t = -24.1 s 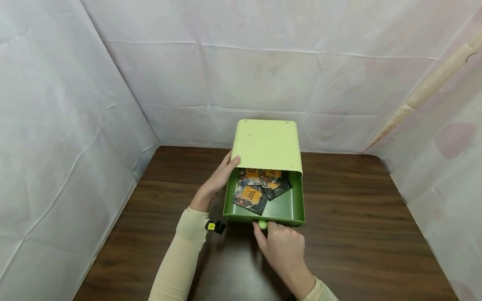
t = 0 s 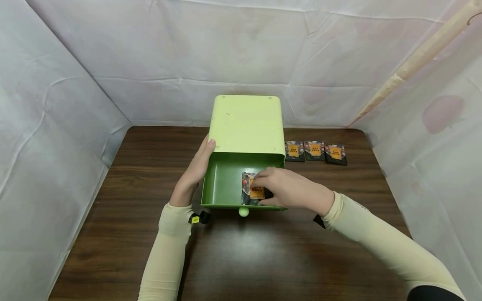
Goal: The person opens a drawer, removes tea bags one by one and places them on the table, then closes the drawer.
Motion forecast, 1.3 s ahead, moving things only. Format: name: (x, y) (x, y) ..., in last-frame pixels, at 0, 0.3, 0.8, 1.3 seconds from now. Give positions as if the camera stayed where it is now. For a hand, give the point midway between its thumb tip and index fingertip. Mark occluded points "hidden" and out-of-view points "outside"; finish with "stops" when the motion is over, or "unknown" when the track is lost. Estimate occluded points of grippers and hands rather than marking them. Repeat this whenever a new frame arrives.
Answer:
black and orange tea bag: (255, 190) (254, 185) (251, 173) (254, 173)
right hand: (253, 198) (252, 192) (252, 176) (262, 174)

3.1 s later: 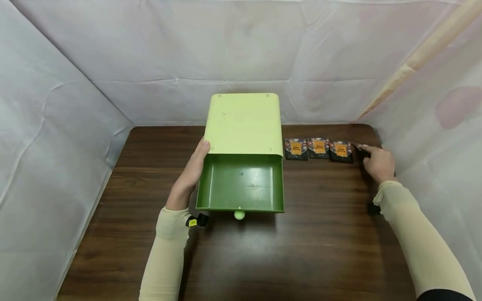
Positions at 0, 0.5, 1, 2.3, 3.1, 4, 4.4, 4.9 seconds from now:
green drawer with round knob: (240, 187) (240, 187) (240, 187) (240, 187) (242, 184) (245, 163) (246, 159) (247, 159)
right hand: (368, 152) (361, 156) (361, 154) (249, 224) (241, 224) (241, 183) (243, 177) (242, 178)

